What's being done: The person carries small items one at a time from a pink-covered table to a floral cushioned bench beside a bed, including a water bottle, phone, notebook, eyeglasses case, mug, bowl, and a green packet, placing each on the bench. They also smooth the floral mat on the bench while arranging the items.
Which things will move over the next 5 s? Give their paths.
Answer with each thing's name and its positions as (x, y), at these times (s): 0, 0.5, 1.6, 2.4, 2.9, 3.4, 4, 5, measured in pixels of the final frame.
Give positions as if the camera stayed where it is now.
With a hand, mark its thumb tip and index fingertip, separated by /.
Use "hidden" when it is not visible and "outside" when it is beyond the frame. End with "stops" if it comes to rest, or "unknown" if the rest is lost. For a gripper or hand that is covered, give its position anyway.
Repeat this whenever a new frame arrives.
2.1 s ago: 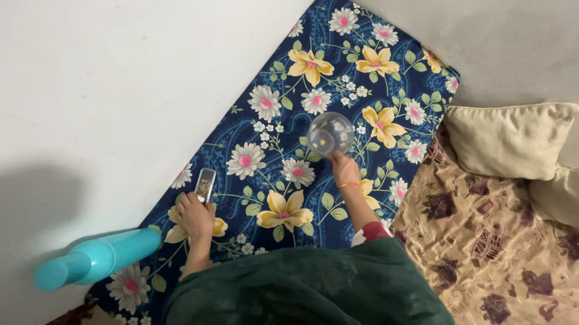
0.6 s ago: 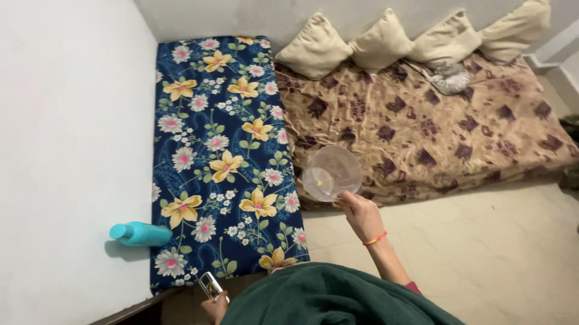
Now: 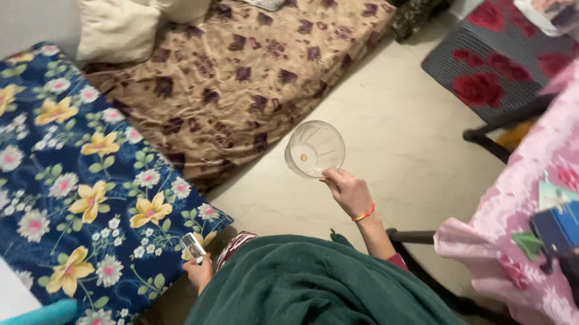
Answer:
clear plastic container: (315, 150) (423, 207) (463, 302) (560, 315) outside outside outside hidden
small silver and black phone: (194, 248) (233, 206) (344, 204) (506, 222) outside outside (575, 232) hidden
left hand: (209, 241)/(189, 253) (247, 205)/(225, 205) (341, 212)/(333, 198) (485, 228)/(482, 213) (551, 241)/(563, 227) (562, 235)/(561, 213) (507, 219)/(502, 204) outside/(264, 324)
right hand: (323, 180)/(325, 175) (412, 235)/(415, 233) (440, 316)/(443, 318) outside outside outside outside (357, 246)/(354, 237)

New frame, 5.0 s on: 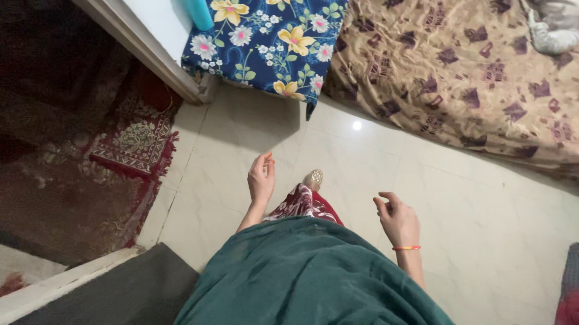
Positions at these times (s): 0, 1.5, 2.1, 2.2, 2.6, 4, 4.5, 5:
turquoise water bottle: (198, 13) outside outside outside (252, 14) (428, 293) outside outside
left hand: (272, 159)/(272, 150) outside (199, 3)/outside (201, 8)/outside (244, 39)/(247, 24) (440, 259)/(465, 270) (479, 273)/(502, 277) outside
right hand: (376, 199)/(380, 196) (337, 32)/(340, 34) (332, 36)/(337, 40) (336, 42)/(341, 45) (340, 74)/(344, 76) (380, 258)/(387, 291) outside outside

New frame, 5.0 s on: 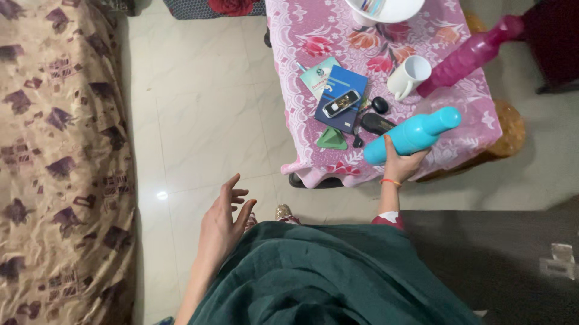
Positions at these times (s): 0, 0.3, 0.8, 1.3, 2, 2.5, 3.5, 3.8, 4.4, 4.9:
left hand: (253, 203)/(237, 176) (262, 208)/(242, 181) (245, 240)/(217, 214) (167, 322)/(139, 323) outside outside outside outside outside outside

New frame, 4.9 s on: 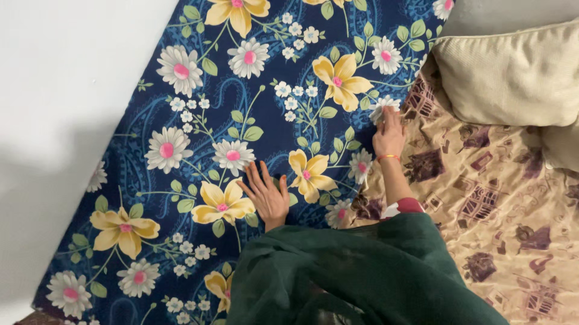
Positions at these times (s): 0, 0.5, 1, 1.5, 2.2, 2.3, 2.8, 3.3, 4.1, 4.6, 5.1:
left hand: (284, 174)/(260, 159) (284, 177)/(261, 166) (283, 181)/(260, 167) (283, 179)/(259, 165) (287, 173)/(261, 157) (288, 175)/(261, 157) outside outside outside outside outside
right hand: (377, 116)/(382, 95) (400, 95)/(405, 68) (377, 58)/(401, 26) (379, 63)/(430, 10) (326, 221)/(348, 196) (327, 226)/(346, 201) (493, 267)/(470, 266) unknown

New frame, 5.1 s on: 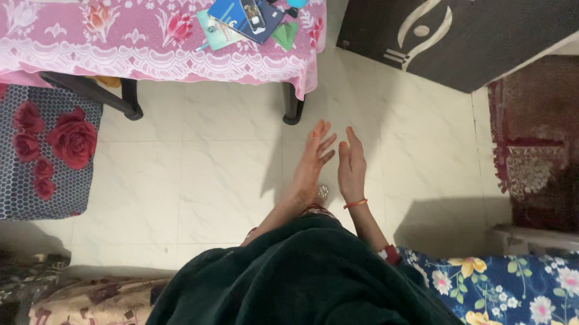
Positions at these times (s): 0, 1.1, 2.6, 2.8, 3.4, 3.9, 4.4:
small silver and black phone: (252, 14) (252, 14) (278, 37) (297, 45) (374, 152) (426, 227) (457, 286)
blue notebook: (246, 14) (246, 14) (228, 27) (235, 31) (332, 111) (407, 168) (481, 227)
left hand: (312, 135)/(321, 124) (258, 58)/(256, 62) (224, 53)/(221, 50) (227, 58)/(225, 52) (307, 121)/(309, 115) (377, 163)/(380, 159) (443, 210)/(444, 207)
right hand: (343, 144)/(348, 128) (282, 57)/(288, 50) (277, 62)/(285, 57) (295, 70)/(303, 67) (358, 167)/(369, 168) (399, 233)/(418, 243) (425, 281)/(436, 298)

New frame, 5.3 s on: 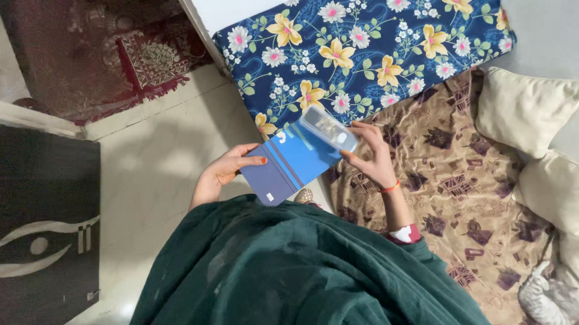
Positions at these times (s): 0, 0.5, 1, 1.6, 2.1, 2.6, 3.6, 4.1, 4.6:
small silver and black phone: (329, 129) (301, 133) (292, 106) (325, 88) (311, 84) (279, 57) (269, 41) stops
blue notebook: (291, 161) (295, 144) (286, 114) (317, 85) (307, 92) (291, 70) (286, 77) stops
left hand: (263, 161)/(271, 152) (273, 133)/(282, 128) (275, 91)/(282, 95) (299, 78)/(308, 51) (294, 91)/(305, 73) (269, 65)/(271, 52) (261, 59)/(254, 39) (195, 125)/(181, 120) (189, 118)/(185, 120)
right hand: (345, 155)/(350, 133) (327, 143)/(313, 121) (322, 97)/(313, 100) (350, 96)/(343, 94) (328, 97)/(325, 95) (301, 72)/(298, 73) (306, 87)/(315, 88) (467, 77)/(463, 86) unknown

